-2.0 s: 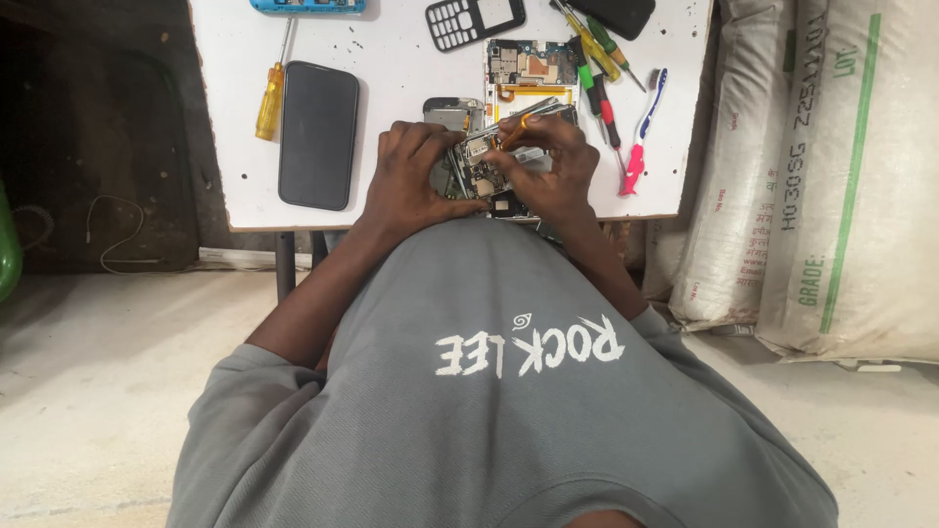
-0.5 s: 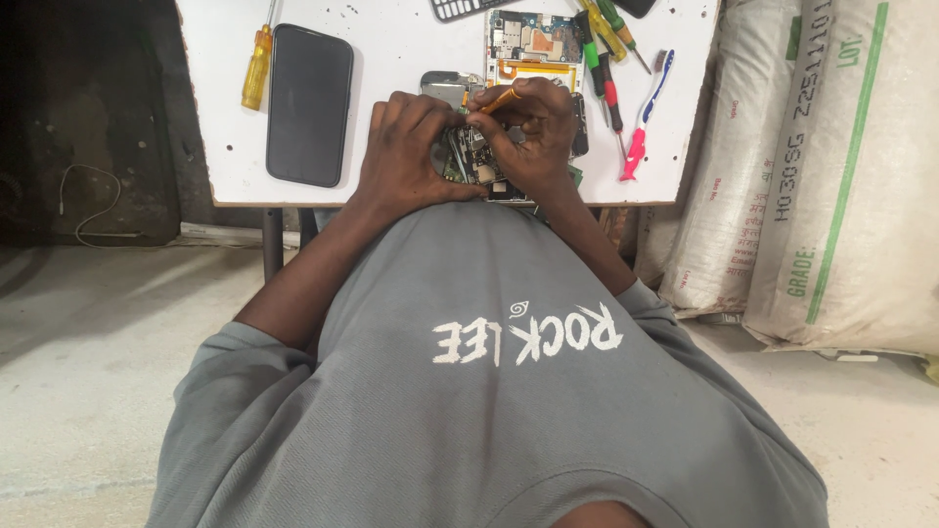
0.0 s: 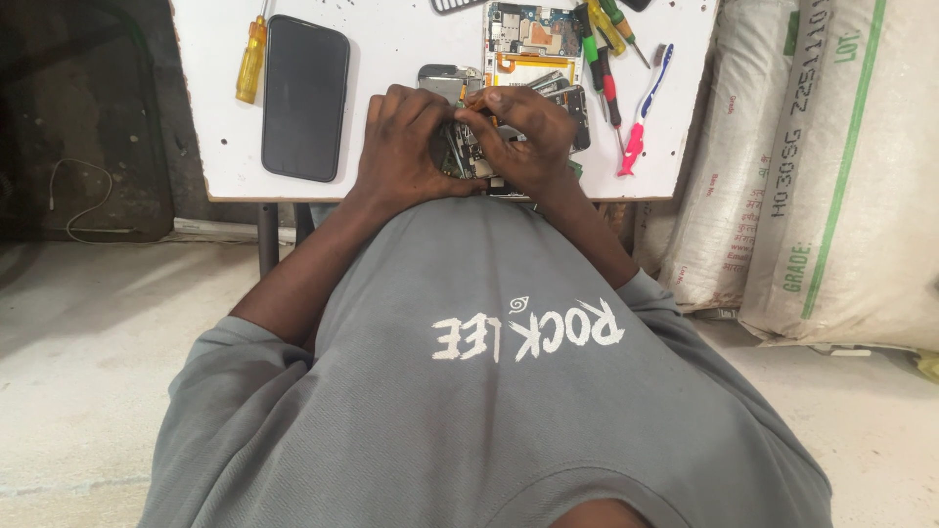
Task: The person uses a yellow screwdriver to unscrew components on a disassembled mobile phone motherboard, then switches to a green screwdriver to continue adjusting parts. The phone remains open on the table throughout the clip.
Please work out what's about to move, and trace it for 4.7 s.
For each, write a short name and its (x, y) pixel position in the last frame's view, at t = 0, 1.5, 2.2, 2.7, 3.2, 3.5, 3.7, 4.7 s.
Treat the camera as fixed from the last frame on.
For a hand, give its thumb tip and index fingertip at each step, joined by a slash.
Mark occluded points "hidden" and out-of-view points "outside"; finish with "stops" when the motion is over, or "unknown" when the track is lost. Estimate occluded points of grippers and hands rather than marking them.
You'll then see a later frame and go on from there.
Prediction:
yellow-orange metal precision screwdriver: (480, 103) (477, 106) (474, 111) (534, 123) (511, 152) (506, 156) (510, 148) (490, 145)
left hand: (485, 191)/(453, 115) (487, 184)/(460, 108) (489, 185)/(456, 114) (485, 185)/(466, 100) (491, 183)/(463, 102) (491, 179)/(464, 101) (492, 174)/(466, 92) (498, 165)/(472, 75)
right hand: (454, 110)/(484, 83) (454, 116)/(469, 94) (459, 117)/(469, 96) (517, 135)/(558, 96) (499, 163)/(530, 132) (495, 170)/(523, 140) (498, 163)/(529, 133) (474, 155)/(494, 135)

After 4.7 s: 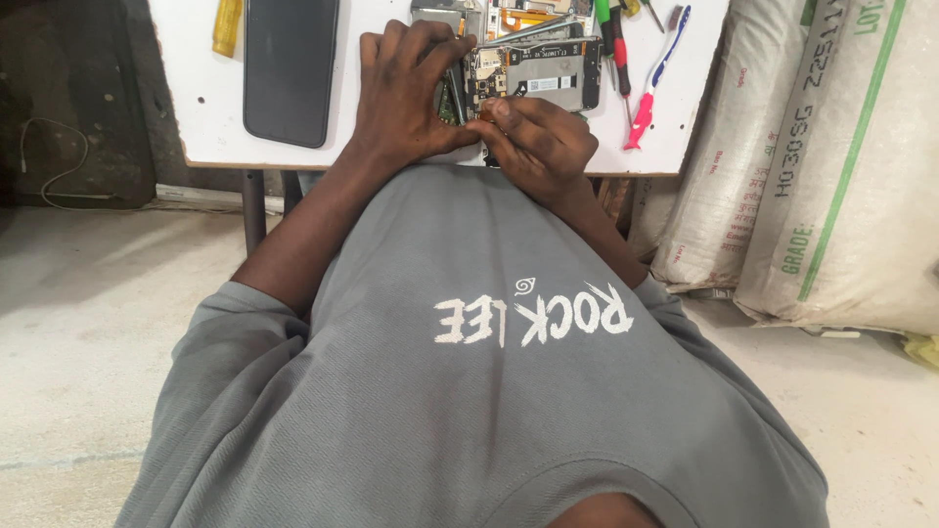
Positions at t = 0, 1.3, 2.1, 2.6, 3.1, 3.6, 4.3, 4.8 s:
right hand: (472, 124)/(495, 102) (475, 131)/(494, 110) (479, 118)/(497, 93) (478, 116)/(503, 95) (485, 124)/(500, 115) (479, 118)/(504, 106) (486, 124)/(505, 113) (489, 122)/(518, 107)

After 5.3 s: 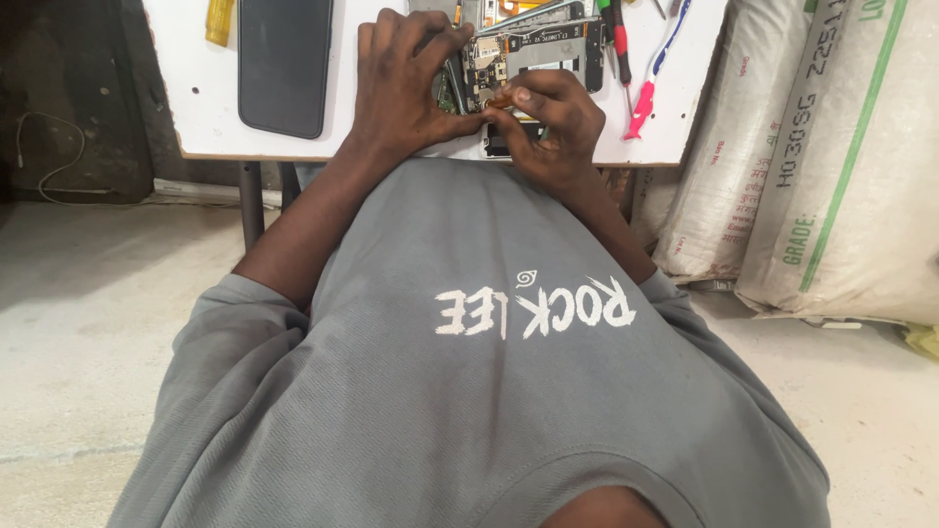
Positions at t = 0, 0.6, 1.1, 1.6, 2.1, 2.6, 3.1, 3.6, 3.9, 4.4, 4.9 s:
yellow-orange metal precision screwdriver: (502, 101) (502, 99) (505, 104) (509, 103) (509, 97) (509, 95) (507, 92) (505, 93) (504, 94) (510, 85) (517, 84)
right hand: (488, 107)/(518, 90) (494, 111)/(523, 84) (490, 117)/(526, 91) (488, 120)/(536, 93) (490, 108)/(530, 87) (494, 110)/(526, 82) (486, 119)/(527, 82) (481, 108)/(520, 75) (484, 110)/(519, 81) (487, 102)/(530, 59) (496, 104)/(540, 58)

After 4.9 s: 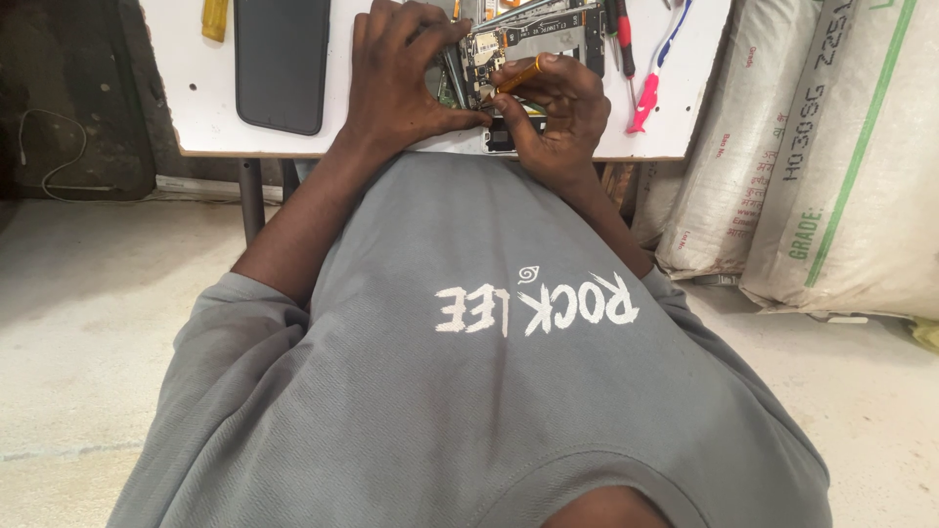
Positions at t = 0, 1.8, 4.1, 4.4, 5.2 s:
yellow-orange metal precision screwdriver: (518, 78) (590, 37) (611, 35) (600, 32) (560, 51)
right hand: (497, 98)/(541, 51) (560, 54)/outside (582, 34)/outside (571, 32)/outside (526, 60)/(590, 25)

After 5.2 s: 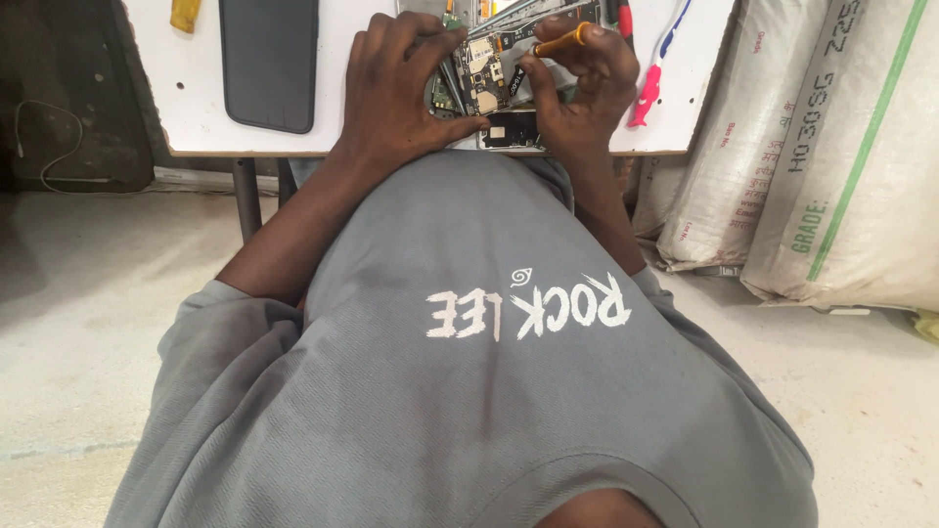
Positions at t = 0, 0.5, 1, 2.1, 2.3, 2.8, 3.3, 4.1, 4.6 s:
yellow-orange metal precision screwdriver: (559, 43) (516, 8) (506, 10) (487, 24) (489, 24) (480, 27) (483, 25) (488, 22) (479, 27)
left hand: (487, 133)/(460, 31) (490, 128)/(464, 33) (492, 130)/(466, 37) (491, 122)/(464, 34) stops
right hand: (525, 51)/(589, 16) (488, 16)/outside (473, 17)/outside (454, 25)/outside (460, 22)/outside (467, 26)/outside (447, 22)/outside (462, 25)/outside (454, 26)/(484, 9)

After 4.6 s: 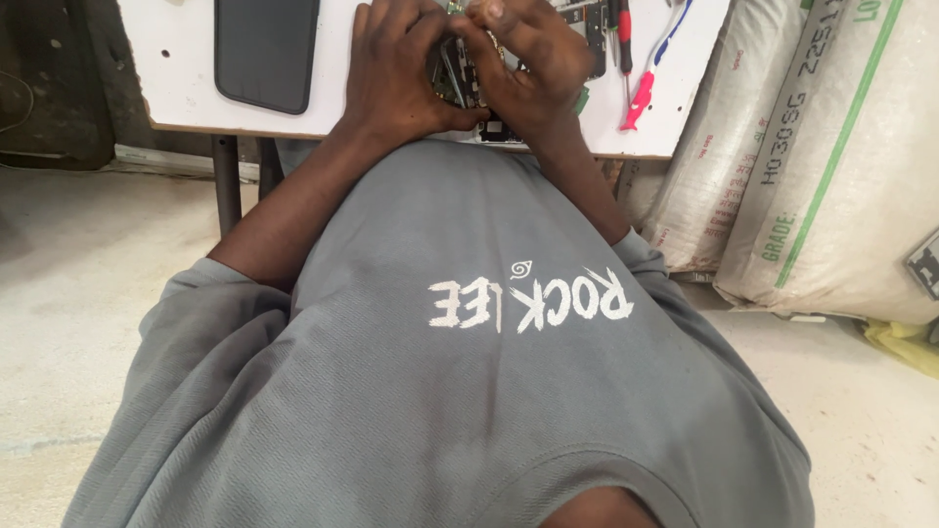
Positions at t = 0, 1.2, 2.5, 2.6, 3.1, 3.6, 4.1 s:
right hand: (455, 15)/outside (468, 24)/(491, 13) stops

